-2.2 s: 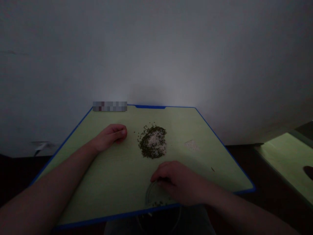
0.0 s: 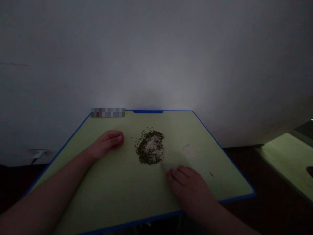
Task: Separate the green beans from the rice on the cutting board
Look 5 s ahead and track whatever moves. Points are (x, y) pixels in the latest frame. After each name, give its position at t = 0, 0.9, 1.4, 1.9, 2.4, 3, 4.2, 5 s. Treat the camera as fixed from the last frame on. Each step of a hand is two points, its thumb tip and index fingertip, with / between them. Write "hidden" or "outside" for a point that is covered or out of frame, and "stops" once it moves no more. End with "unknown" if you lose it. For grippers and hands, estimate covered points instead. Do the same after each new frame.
clear plastic protractor: (168, 169) (182, 154) (174, 158) (179, 141) (166, 138) (173, 145) (171, 161) (167, 164)
right hand: (172, 183)/(166, 175) (183, 168)/(176, 163) (175, 171)/(168, 166) (181, 139)/(179, 142) (168, 138)/(164, 139) (176, 141)/(172, 144) (173, 171)/(165, 164) (175, 173)/(166, 168)

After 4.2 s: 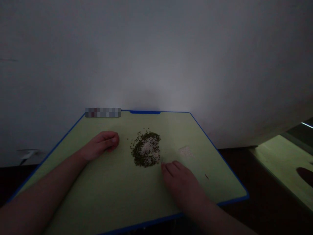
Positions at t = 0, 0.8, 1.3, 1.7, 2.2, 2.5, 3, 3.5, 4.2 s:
clear plastic protractor: (166, 163) (163, 167) (160, 173) (159, 173) (153, 186) (166, 169) (159, 178) (177, 156) (172, 160)
right hand: (169, 174)/(161, 167) (171, 176)/(162, 171) (169, 181)/(161, 179) (166, 186)/(157, 179) (160, 198)/(152, 195) (174, 179)/(167, 174) (169, 188)/(159, 183) (179, 172)/(171, 167) (174, 171)/(167, 164)

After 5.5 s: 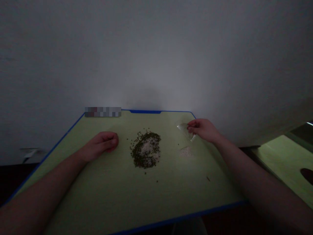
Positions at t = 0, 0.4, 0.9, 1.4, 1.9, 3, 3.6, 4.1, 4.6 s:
clear plastic protractor: (186, 131) (171, 138) (177, 146) (177, 151) (170, 152) (180, 147) (177, 144) (177, 143) (171, 149)
right hand: (188, 129)/(187, 128) (171, 138)/(172, 135) (181, 143)/(180, 146) (182, 151)/(182, 157) (175, 154)/(175, 159) (186, 149)/(185, 154) (182, 143)/(180, 148) (182, 143)/(181, 146) (177, 151)/(176, 156)

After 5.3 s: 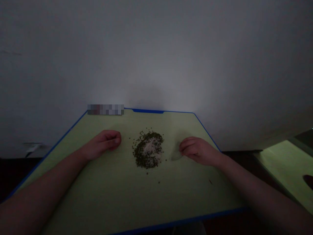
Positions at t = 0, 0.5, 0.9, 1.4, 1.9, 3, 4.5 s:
clear plastic protractor: (177, 153) (169, 144) (182, 151) (173, 153) (171, 152) (169, 159) (192, 156)
right hand: (183, 154)/(183, 160) (176, 144)/(175, 149) (188, 153)/(187, 158) (179, 153)/(178, 159) (178, 153)/(175, 159) (177, 161)/(176, 166) (201, 156)/(199, 163)

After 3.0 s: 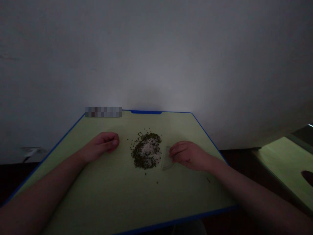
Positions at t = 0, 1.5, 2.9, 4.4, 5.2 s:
clear plastic protractor: (168, 159) (190, 156) (165, 145) (169, 161) (176, 150)
right hand: (175, 160)/(174, 166) (198, 155)/(197, 163) (173, 148)/(168, 150) (179, 165)/(172, 164) (181, 149)/(180, 155)

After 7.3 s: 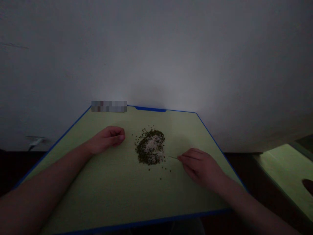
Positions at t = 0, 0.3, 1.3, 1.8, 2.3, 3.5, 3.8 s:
clear plastic protractor: (175, 158) (169, 161) (168, 164) (172, 167) (166, 165) stops
right hand: (183, 162)/(176, 159) (178, 166)/(170, 165) (177, 169)/(168, 167) (182, 171)/(173, 171) (174, 169)/(168, 168) stops

